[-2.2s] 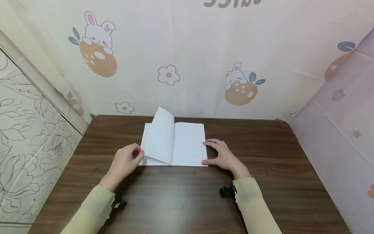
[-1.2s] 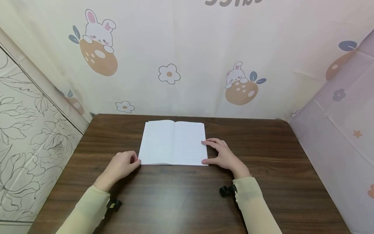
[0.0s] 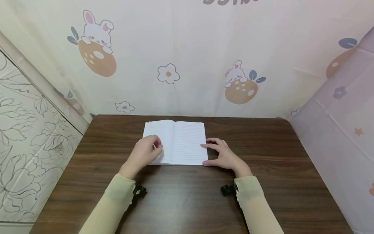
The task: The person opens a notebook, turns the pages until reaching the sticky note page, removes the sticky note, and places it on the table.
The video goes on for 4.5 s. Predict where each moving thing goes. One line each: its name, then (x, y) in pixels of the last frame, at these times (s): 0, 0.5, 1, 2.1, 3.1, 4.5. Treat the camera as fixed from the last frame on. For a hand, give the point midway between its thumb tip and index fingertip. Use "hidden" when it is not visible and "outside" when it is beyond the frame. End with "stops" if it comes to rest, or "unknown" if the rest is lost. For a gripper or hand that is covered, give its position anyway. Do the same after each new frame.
left hand: (165, 146) (177, 146) (184, 150) (188, 159) (190, 159) (190, 155)

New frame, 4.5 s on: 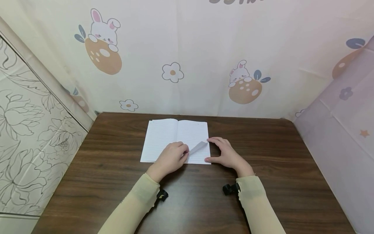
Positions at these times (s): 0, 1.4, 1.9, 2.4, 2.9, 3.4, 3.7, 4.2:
left hand: (193, 154) (185, 147) (178, 145) (168, 140) (161, 141) (150, 149) (146, 156) (145, 159)

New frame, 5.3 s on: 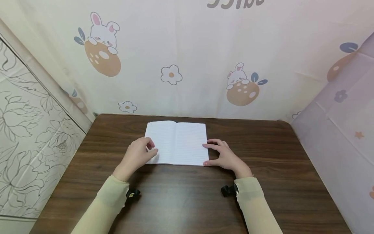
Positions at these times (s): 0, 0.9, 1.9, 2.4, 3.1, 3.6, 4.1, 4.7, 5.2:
left hand: (160, 150) (193, 154) (196, 159) (196, 156) (195, 153) (191, 148) (177, 145) (153, 149) (146, 158)

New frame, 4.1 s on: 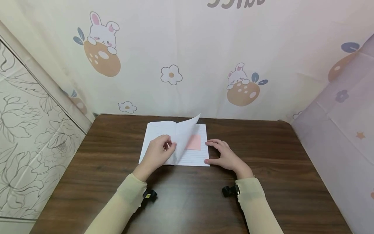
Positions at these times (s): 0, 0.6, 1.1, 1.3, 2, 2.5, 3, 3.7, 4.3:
left hand: (178, 145) (153, 150) (146, 158) (145, 160) (144, 163) (153, 150) (170, 148) (168, 154) (168, 154)

